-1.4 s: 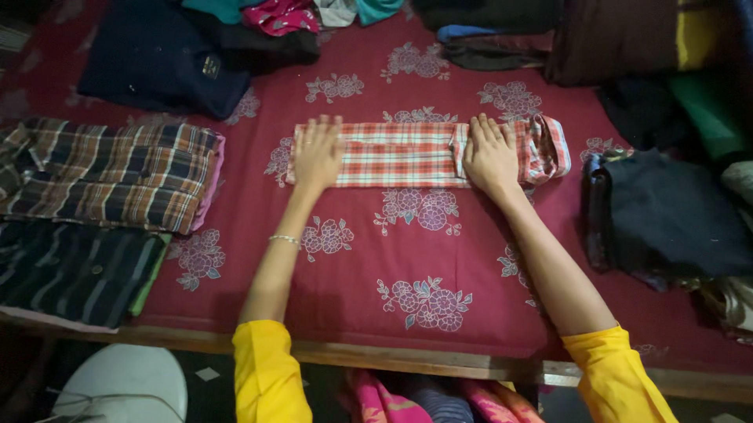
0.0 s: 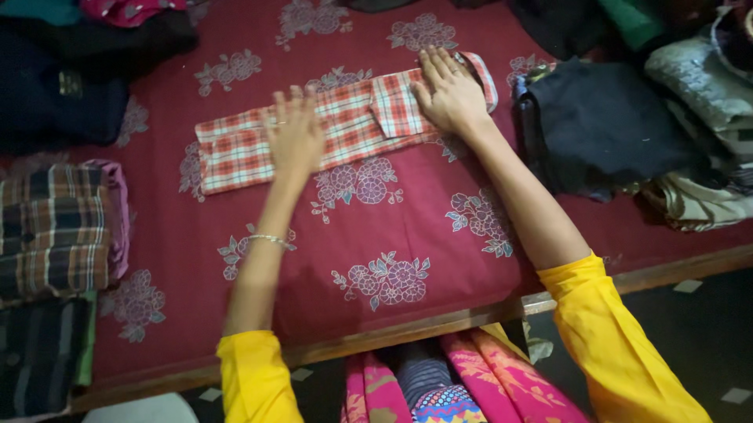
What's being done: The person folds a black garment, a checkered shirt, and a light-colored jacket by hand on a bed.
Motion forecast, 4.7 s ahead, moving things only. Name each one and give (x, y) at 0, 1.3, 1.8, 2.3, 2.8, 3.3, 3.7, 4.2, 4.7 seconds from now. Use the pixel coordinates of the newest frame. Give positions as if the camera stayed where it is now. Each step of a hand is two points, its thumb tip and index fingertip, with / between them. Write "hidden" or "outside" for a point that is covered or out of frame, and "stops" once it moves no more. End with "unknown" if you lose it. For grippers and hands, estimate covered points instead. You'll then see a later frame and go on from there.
red and white checkered shirt: (347, 122) (347, 122) (349, 127) (340, 130) (352, 118) (360, 92) (394, 90) (355, 97) (345, 106)
left hand: (321, 116)/(308, 88) (442, 147)/(398, 89) (436, 129)/(431, 80) (433, 92)/(417, 72) (424, 52)/(440, 62) (385, 26)/(404, 59) (471, 62)/(475, 84) (327, 101)/(330, 92) (309, 117)/(302, 122)
right hand: (415, 82)/(428, 49) (422, 79)/(432, 42) (456, 74)/(486, 51) (467, 28)/(454, 23) (449, 49)/(438, 44) (375, 145)/(368, 124) (371, 108)/(391, 72) (378, 118)/(365, 99) (374, 139)/(379, 124)

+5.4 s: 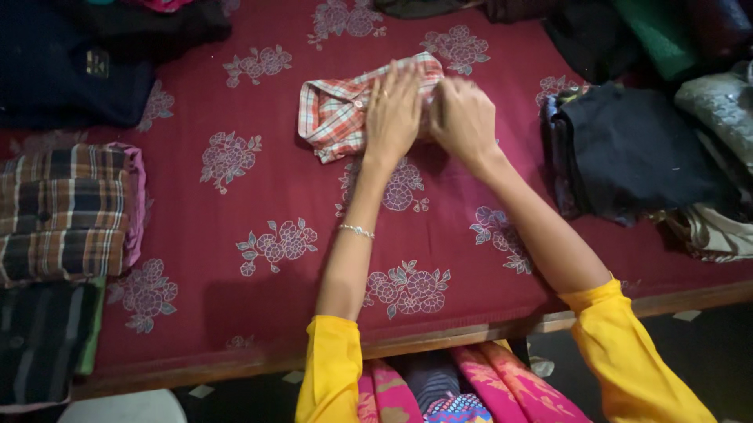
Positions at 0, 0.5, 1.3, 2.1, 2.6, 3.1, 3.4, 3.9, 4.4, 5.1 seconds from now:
red and white checkered shirt: (374, 106) (380, 107) (372, 132) (382, 127) (384, 125) (389, 126) (388, 126) (386, 128) (386, 129) (387, 123)
left hand: (416, 89)/(414, 65) (421, 107)/(424, 80) (383, 93)/(391, 73) (324, 94)/(317, 97) (319, 85)/(323, 78) (322, 90)/(327, 77) (322, 89)/(325, 82) (306, 87)/(300, 80) (333, 91)/(329, 96) (326, 96)/(316, 81)
right hand: (437, 100)/(444, 93) (436, 79)/(433, 54) (380, 131)/(384, 99) (406, 96)/(404, 89) (413, 89)/(412, 79) (352, 152)/(354, 110) (356, 149)/(355, 114) (356, 151)/(355, 116) (353, 155)/(353, 118) (357, 167)/(353, 136)

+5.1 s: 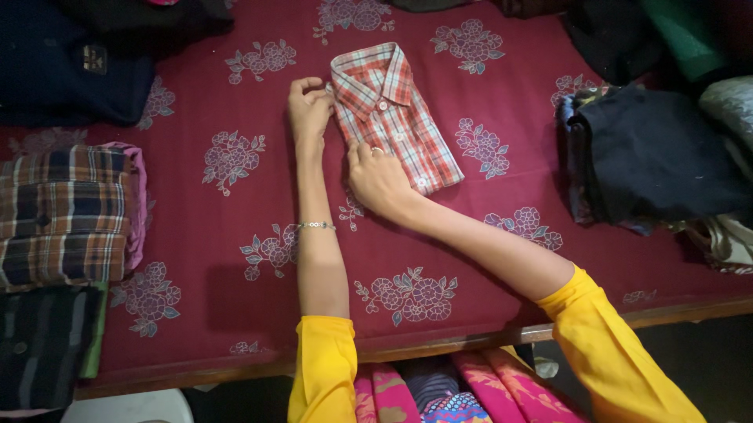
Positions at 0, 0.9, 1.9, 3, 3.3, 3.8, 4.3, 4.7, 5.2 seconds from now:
red and white checkered shirt: (391, 123) (389, 128) (390, 128) (391, 133) (397, 133) (405, 98) (302, 106) outside outside
left hand: (329, 95)/(319, 79) (399, 96)/(406, 78) (379, 80)/(373, 76) (394, 90)/(366, 59) (354, 114)/(317, 108) (371, 121)/(381, 79) (295, 93)/(305, 86) outside outside
right hand: (360, 169)/(356, 137) (390, 135)/(402, 100) (402, 67)/(394, 69) (407, 83)/(422, 65) (397, 94)/(426, 90) (422, 69)/(415, 60) (354, 117)/(331, 90) (53, 266)/(55, 232) (205, 265)/(177, 252)

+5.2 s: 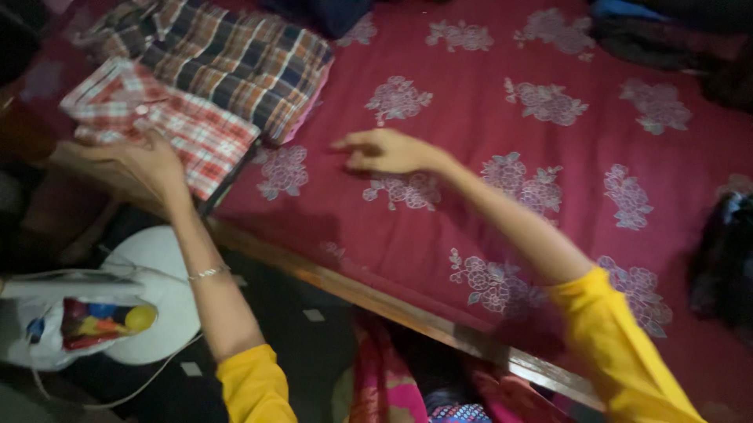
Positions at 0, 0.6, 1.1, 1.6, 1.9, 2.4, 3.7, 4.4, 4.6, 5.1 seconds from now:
red and white checkered shirt: (161, 126) (190, 164) stops
cream long-sleeved jacket: hidden hidden outside outside outside outside outside outside outside (566, 154)
left hand: (152, 140)/(96, 134) (559, 126)/(548, 82) (578, 139)/(578, 93) (577, 133)/(568, 94) (577, 132)/(568, 93) (579, 130)/(568, 90) (565, 141)/(556, 109) (586, 138)/(580, 112) (583, 141)/(577, 118) (523, 118)/(530, 116)
right hand: (351, 164)/(334, 144) (575, 92)/(566, 89) (590, 89)/(583, 85) (705, 43)/(697, 53) (712, 47)/(700, 49) (712, 46)/(690, 63) (592, 17)/(600, 38) outside outside (474, 303)/(477, 315)

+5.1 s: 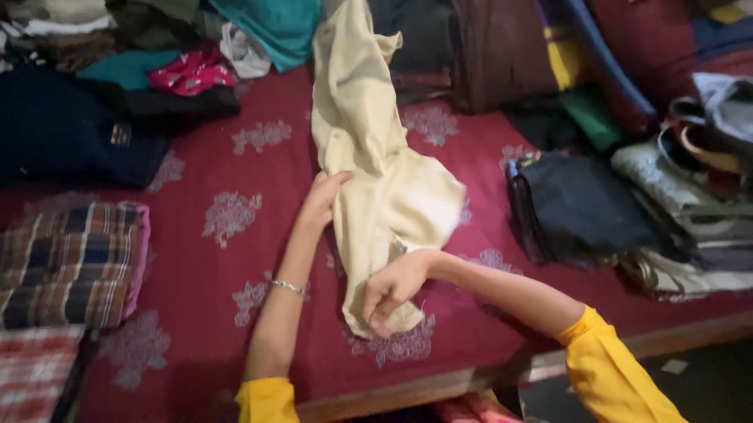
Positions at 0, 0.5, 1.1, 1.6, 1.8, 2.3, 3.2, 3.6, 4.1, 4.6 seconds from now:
cream long-sleeved jacket: (376, 176) (386, 209) (376, 201) (387, 119) (345, 163) (341, 160) (331, 121) (332, 143) (351, 144) (332, 141)
left hand: (345, 162)/(353, 158) (419, 276)/(389, 260) (314, 150)/(324, 148) (198, 169)/(231, 160) (183, 175)/(204, 158) (275, 178)/(266, 184) (166, 155)/(177, 138) (231, 167)/(227, 190) (261, 169)/(266, 178) (277, 140)/(238, 106)
right hand: (378, 332)/(387, 341) (409, 174)/(427, 164) (373, 102)/(371, 102) (329, 167)/(298, 139) (366, 234)/(331, 208) (430, 187)/(432, 144) (451, 129)/(464, 124) (487, 116)/(491, 126) (416, 170)/(429, 150) (445, 90)/(463, 61)

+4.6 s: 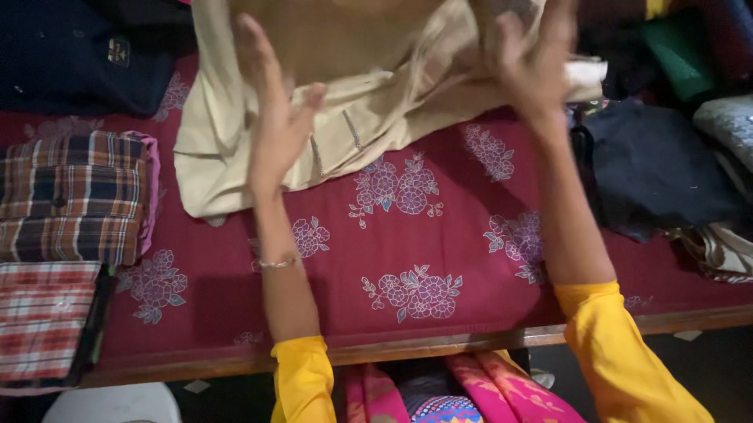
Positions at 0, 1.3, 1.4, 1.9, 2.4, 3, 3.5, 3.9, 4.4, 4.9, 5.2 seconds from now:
cream long-sleeved jacket: (371, 88) (386, 113) (378, 114) (358, 105) (365, 101) (367, 109) (391, 147) (391, 157) (389, 160) (401, 173) (409, 198)
left hand: (309, 84)/(264, 40) (259, 143)/(260, 121) (228, 127)/(223, 115) (268, 109)/(245, 74) (322, 113)/(326, 99) (296, 108)/(303, 96) (328, 242)/(347, 223) (328, 161)/(330, 147) (271, 127)/(256, 107) (319, 175)/(326, 168) (288, 139)/(289, 122)
right hand: (511, 29)/outside (401, 174)/(403, 128) (375, 208)/(359, 169) (496, 64)/(512, 45) (511, 62)/(510, 31) (531, 44)/(532, 42) (604, 170)/(568, 163) (583, 149)/(566, 135) (392, 100)/(393, 62) (365, 143)/(370, 121) (402, 205)/(375, 183)

